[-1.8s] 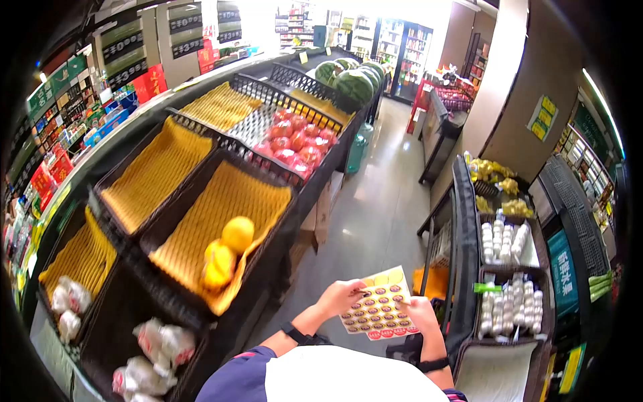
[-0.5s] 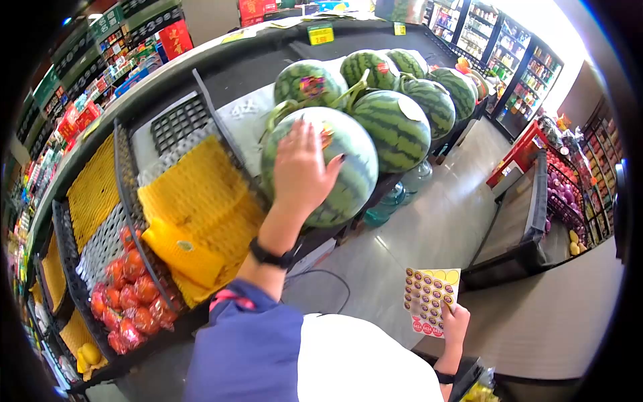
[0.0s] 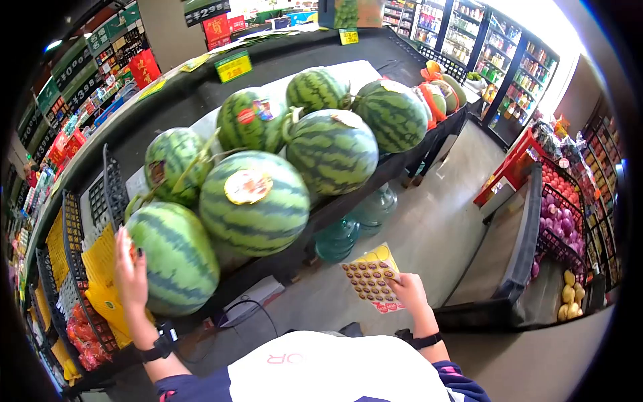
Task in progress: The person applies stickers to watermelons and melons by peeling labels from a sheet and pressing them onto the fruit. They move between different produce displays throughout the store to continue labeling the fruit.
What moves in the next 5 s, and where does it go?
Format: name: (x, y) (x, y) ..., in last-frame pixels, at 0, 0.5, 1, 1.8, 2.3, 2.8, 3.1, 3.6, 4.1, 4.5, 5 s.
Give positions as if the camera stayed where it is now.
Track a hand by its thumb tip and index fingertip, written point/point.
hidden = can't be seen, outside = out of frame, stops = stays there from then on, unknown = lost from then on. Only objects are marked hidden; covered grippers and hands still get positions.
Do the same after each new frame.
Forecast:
bunch of yellow and red sticker sheets: (375, 279) (403, 229) (422, 189) (445, 171) (445, 172) (442, 170) (435, 173) stops
large white and red oval watermelon label: (347, 120) (347, 120) (347, 120) (347, 120) (347, 120) (347, 120) (347, 120) (347, 120) (347, 120) (359, 88) (354, 138)
left hand: (142, 250)/(124, 228) (122, 250)/(112, 237) (241, 184)/(222, 155) (400, 88)/(379, 77) (408, 90)/(393, 74) (387, 92)/(373, 74) (345, 108)/(322, 99) (349, 108)/(336, 88) (342, 109)/(325, 113) (355, 85)/(352, 94) (357, 140)/(359, 150)
right hand: (387, 280)/(394, 282) (411, 224)/(416, 226) (426, 184)/(430, 185) (450, 169)/(452, 169) (452, 169)/(452, 169) (448, 169)/(446, 167) (444, 171)/(439, 168) (440, 172)/(437, 169) (443, 170)/(442, 169) stops

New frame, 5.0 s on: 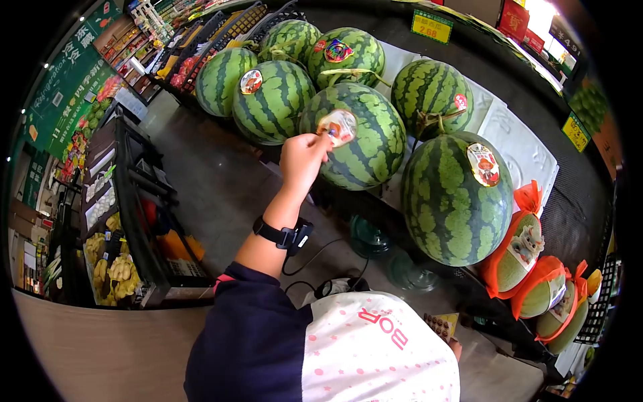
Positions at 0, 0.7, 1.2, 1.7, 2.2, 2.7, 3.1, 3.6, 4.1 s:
bunch of yellow and red sticker sheets: (440, 326) (439, 321) (439, 317) (436, 315) (436, 313) (447, 314) (469, 351) (490, 337) (520, 352)
large white and red oval watermelon label: (337, 129) hidden hidden (310, 168) hidden hidden hidden hidden hidden
small dark oval sticker with gold rim: hidden hidden hidden hidden hidden (479, 316) (494, 347) (509, 340) (538, 353)
left hand: (328, 130)/(331, 144) (372, 139)/(387, 119) (384, 126)/(396, 87) (338, 97)/(347, 87) (283, 163)/(290, 157) (421, 301)/(429, 301) (484, 356)/(496, 353) (501, 345)/(511, 341) (532, 350)/(537, 351)
right hand: (442, 337)/(446, 338) (442, 333)/(446, 330) (440, 327)/(444, 329) (441, 325)/(446, 326) (442, 323)/(445, 326) (462, 327)/(459, 325) (479, 361)/(480, 352) (497, 355)/(494, 348) (520, 365)/(520, 363)

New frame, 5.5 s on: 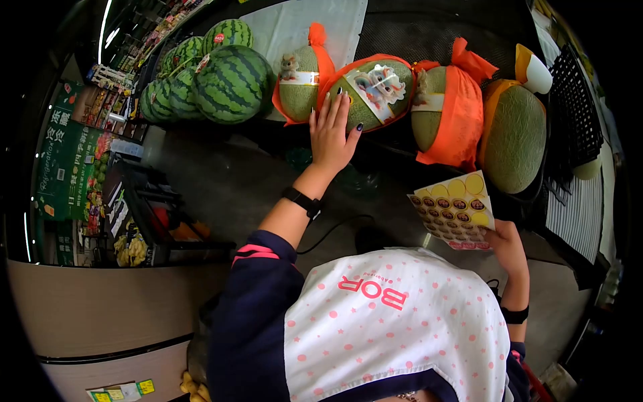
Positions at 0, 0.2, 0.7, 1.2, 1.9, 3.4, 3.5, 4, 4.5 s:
bunch of yellow and red sticker sheets: (454, 209) (453, 207) (436, 216) (451, 218) (475, 225) (472, 216) (472, 218) (470, 204) (480, 207)
small dark oval sticker with gold rim: hidden hidden (475, 214) (475, 209) (434, 122) stops
left hand: (357, 124)/(345, 94) (356, 129)/(354, 98) (468, 214)/(482, 198) (470, 209)/(482, 211) (429, 125)/(435, 118) (486, 239)/(504, 225) (486, 237)/(502, 224) (486, 224)/(499, 219) (494, 234)/(504, 230)
right hand: (483, 228)/(475, 223) (484, 219)/(475, 212) (489, 198)/(468, 196) (496, 206)/(477, 208) (513, 219)/(500, 225) (513, 202)/(497, 205) (512, 200)/(496, 205) (510, 211)/(496, 220) (514, 222)/(496, 233)

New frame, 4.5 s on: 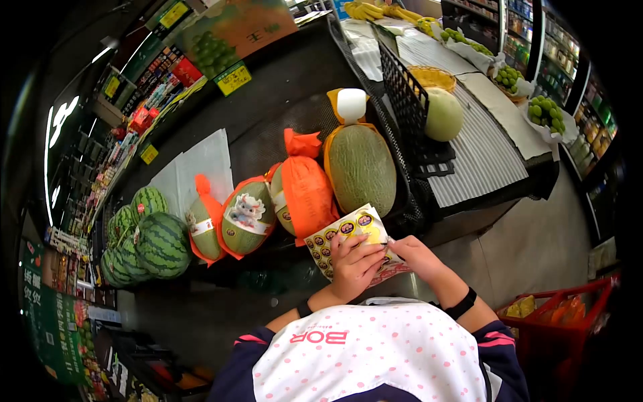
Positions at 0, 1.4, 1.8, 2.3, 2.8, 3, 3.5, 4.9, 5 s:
bunch of yellow and red sticker sheets: (352, 248) (390, 258) (388, 261) (394, 258) (387, 266) (380, 266) (388, 265) (390, 260) (391, 261)
small dark oval sticker with gold rim: hidden (372, 157) hidden hidden hidden hidden (369, 135) (283, 149) (283, 149)
left hand: (381, 257)/(383, 249) (368, 169)/(362, 150) (370, 170)/(365, 146) (389, 157)/(377, 125) (317, 167)/(342, 164) (333, 156)/(354, 148) (356, 147)/(349, 126) (264, 148)/(264, 139) (308, 197)/(311, 189)
right hand: (390, 236)/(383, 255) (421, 244)/(411, 256) (418, 246)/(408, 257) (423, 243)/(413, 253) (410, 239)/(403, 251) (404, 240)/(397, 252) (413, 241)/(407, 253) (414, 235)/(409, 250) (407, 232)/(404, 247)

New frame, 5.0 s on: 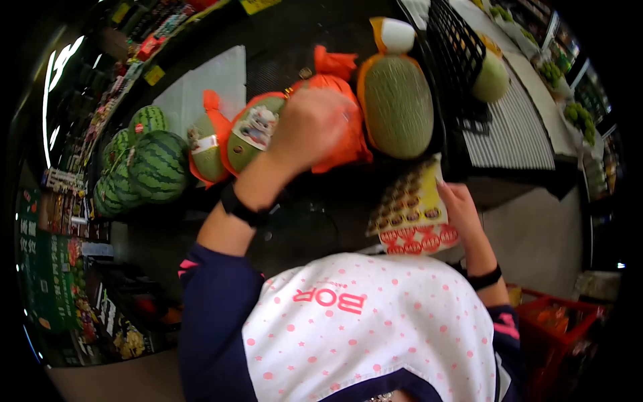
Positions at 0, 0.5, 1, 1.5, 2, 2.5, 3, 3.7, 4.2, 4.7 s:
bunch of yellow and red sticker sheets: (414, 207) (402, 214) (398, 214) (395, 211) (403, 212) (402, 211) (397, 210) (392, 210) (394, 215) (386, 214)
left hand: (341, 113)/(346, 104) (405, 211)/(399, 199) (400, 211)/(391, 203) (397, 213)/(386, 209) (398, 213)/(394, 203) (399, 213)/(394, 206) outside outside outside (386, 229)/(376, 211)
right hand: (437, 179)/(430, 195) (413, 179)/(409, 199) (407, 200)/(407, 209) (404, 201)/(403, 209) (411, 196)/(410, 205) (409, 206)/(419, 211) (410, 199)/(408, 200) (416, 205)/(418, 212) (413, 205)/(408, 208) (402, 183)/(393, 183)

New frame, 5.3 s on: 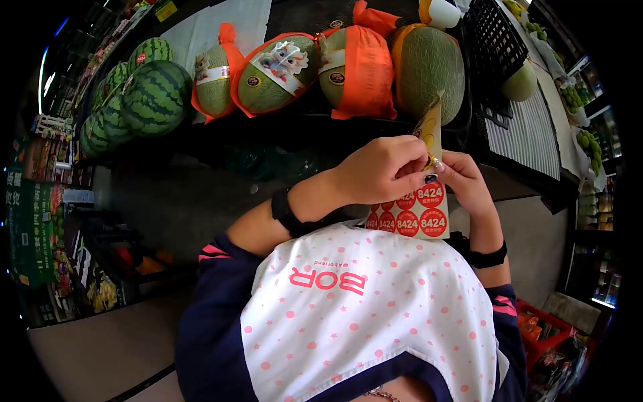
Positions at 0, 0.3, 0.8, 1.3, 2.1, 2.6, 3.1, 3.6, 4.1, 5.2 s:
bunch of yellow and red sticker sheets: (415, 184) (416, 187) (424, 182) (442, 173) (447, 192) (452, 191) (448, 186) (419, 166) (359, 146) (213, 142)
small dark oval sticker with gold rim: (430, 167) (436, 168) (432, 157) (432, 50) (440, 58) (443, 62) stops
left hand: (420, 179)/(412, 167) (431, 171)/(424, 164) (431, 157)/(429, 169) (436, 55)/(427, 57) (476, 52)/(478, 34) (472, 40)/(465, 15) (445, 109)/(461, 96) (403, 159)/(417, 143) (334, 166)/(347, 156) (216, 135)/(221, 125)
right hand: (432, 164)/(419, 165) (438, 165)/(425, 169) (434, 163)/(426, 171) (460, 167)/(457, 177) (467, 177)/(461, 189) (475, 173)/(469, 186) (475, 167)/(468, 176) (439, 176)/(426, 164) (373, 142)/(367, 139) (228, 151)/(227, 141)

